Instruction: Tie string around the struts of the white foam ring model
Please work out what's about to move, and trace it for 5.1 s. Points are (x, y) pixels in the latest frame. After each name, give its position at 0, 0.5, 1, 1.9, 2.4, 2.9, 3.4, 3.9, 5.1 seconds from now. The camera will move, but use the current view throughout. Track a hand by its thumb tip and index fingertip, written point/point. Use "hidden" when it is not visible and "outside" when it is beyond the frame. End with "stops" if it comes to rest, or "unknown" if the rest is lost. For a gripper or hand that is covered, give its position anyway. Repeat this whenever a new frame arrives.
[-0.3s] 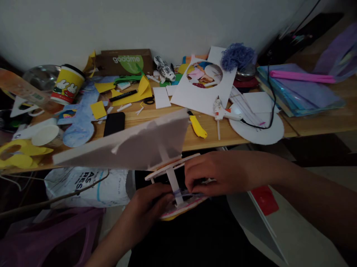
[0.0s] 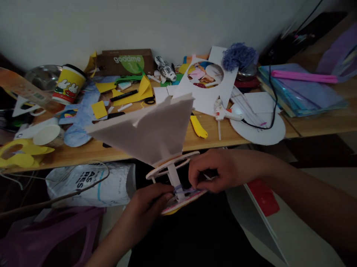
white foam ring model with sail-shaped panel: (163, 157) (159, 162) (154, 161) (158, 161) (156, 172) (153, 182) (155, 155) (155, 159) (152, 161)
piece of purple yarn string: (180, 191) (180, 194) (176, 193) (178, 194) (178, 197) (174, 194) (170, 191) (172, 196) (171, 197)
left hand: (170, 195)/(177, 195) (163, 191)/(167, 198) (160, 190)/(162, 198) (162, 198)/(169, 198) (163, 200)/(167, 204) (168, 216)/(194, 203) (156, 191)/(162, 188) (167, 193)/(159, 186) (169, 195)/(158, 187)
right hand: (202, 188)/(194, 191) (207, 182)/(201, 190) (195, 177)/(182, 177) (215, 190)/(204, 194) (188, 189)/(181, 189) (183, 208)/(176, 200) (184, 193)/(180, 197) (180, 201)/(175, 198) (185, 188)/(178, 185)

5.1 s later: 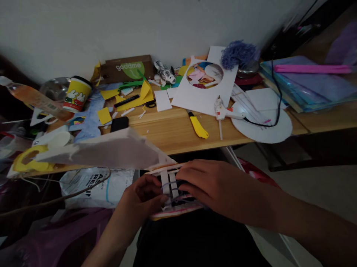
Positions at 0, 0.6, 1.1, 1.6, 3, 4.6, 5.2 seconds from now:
white foam ring model with sail-shaped panel: (152, 163) (149, 164) (142, 172) (144, 177) (151, 168) (150, 170) (151, 172)
piece of purple yarn string: (170, 197) (167, 192) (166, 194) (171, 197) (172, 195) hidden (172, 205)
left hand: (169, 195)/(158, 188) (171, 193)/(169, 191) (173, 197)/(177, 188) (174, 196)/(171, 201) (173, 196)/(178, 194) (182, 197)/(185, 187) (175, 211)/(184, 196)
right hand: (183, 188)/(177, 185) (170, 184)/(166, 181) (174, 185)/(170, 190) (182, 186)/(180, 191) (190, 178)/(189, 182) (171, 197)/(166, 202) (176, 191)/(173, 194)

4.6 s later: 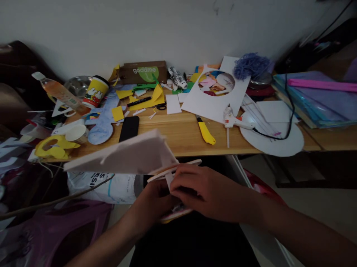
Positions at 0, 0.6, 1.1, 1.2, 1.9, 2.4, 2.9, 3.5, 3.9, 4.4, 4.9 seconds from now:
white foam ring model with sail-shaped panel: (159, 167) (159, 169) (158, 165) (158, 164) (155, 161) (153, 165) (156, 161) (154, 159) (158, 156) stops
piece of purple yarn string: hidden (177, 202) (180, 198) (178, 196) (172, 195) (170, 195) (169, 192) (169, 189) stops
left hand: (186, 196)/(190, 188) (180, 208)/(188, 196) (180, 198)/(173, 205) (177, 199)/(168, 204) (160, 197)/(167, 197) (160, 202)/(163, 206) (157, 195)/(164, 191) (157, 194)/(162, 195) (158, 190)/(160, 187) (159, 193)/(163, 193) (160, 194)/(162, 188)
right hand: (177, 194)/(172, 197) (182, 190)/(179, 192) (184, 187)/(183, 191) (184, 184)/(182, 188) (180, 182)/(179, 187) (180, 187)/(176, 190) (181, 183)/(176, 186) (182, 181)/(179, 184) stops

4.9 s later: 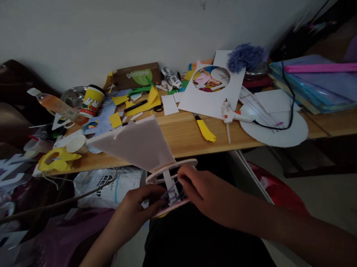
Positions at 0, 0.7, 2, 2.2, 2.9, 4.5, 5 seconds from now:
white foam ring model with sail-shaped panel: (157, 160) (157, 161) (156, 182) (155, 174) (159, 180) (151, 171) (146, 173)
piece of purple yarn string: (172, 191) (169, 193) (173, 208) (172, 205) (174, 209) (173, 202) (168, 203)
left hand: (163, 199)/(166, 193) (162, 194)/(161, 189) (167, 218)/(173, 209) (166, 212)/(171, 208) (165, 212)/(169, 210) (161, 206)/(165, 208) (158, 206)/(160, 208)
right hand: (182, 182)/(181, 186) (184, 181)/(183, 183) (180, 198)/(173, 206) (185, 188)/(186, 192) (183, 209)/(178, 211) (181, 191)/(172, 196) (189, 178)/(180, 181)

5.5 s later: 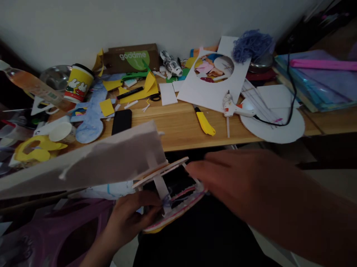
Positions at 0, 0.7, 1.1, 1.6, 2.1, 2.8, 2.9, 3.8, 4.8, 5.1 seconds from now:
white foam ring model with sail-shaped panel: (142, 169) (149, 159) (158, 155) (157, 157) (161, 157) (158, 154) (159, 155) (160, 154) (159, 152) (155, 152)
piece of purple yarn string: (166, 201) (165, 193) (169, 189) (169, 193) (169, 192) (169, 188) (168, 188) (169, 186) (167, 185) (166, 182)
left hand: (157, 204)/(160, 204) (156, 192)/(156, 192) (161, 197)/(165, 192) (161, 195)/(166, 194) (162, 191)/(165, 193) (162, 190)/(165, 190) (162, 190)/(165, 191) (163, 189)/(167, 191) (162, 186)/(164, 185) (161, 187)/(164, 182)

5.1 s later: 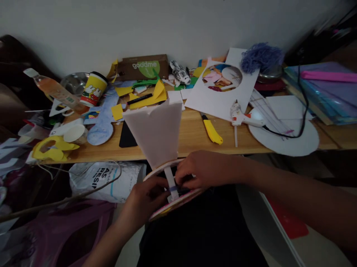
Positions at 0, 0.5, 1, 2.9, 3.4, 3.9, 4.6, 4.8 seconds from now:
white foam ring model with sail-shaped panel: (163, 157) (149, 165) (150, 191) (150, 165) (150, 163) (157, 166) (157, 163) (162, 164)
piece of purple yarn string: (173, 189) (166, 195) (159, 209) (167, 195) (171, 197) stops
left hand: (168, 193)/(171, 188) (161, 194)/(170, 190) (150, 198)/(158, 196) (154, 199)/(161, 190) (162, 200)/(168, 192) (166, 196)/(170, 189) (166, 196)/(168, 201) (168, 199)/(171, 198)
right hand: (185, 186)/(184, 190) (184, 188)/(175, 189) (190, 210)/(188, 214) unknown

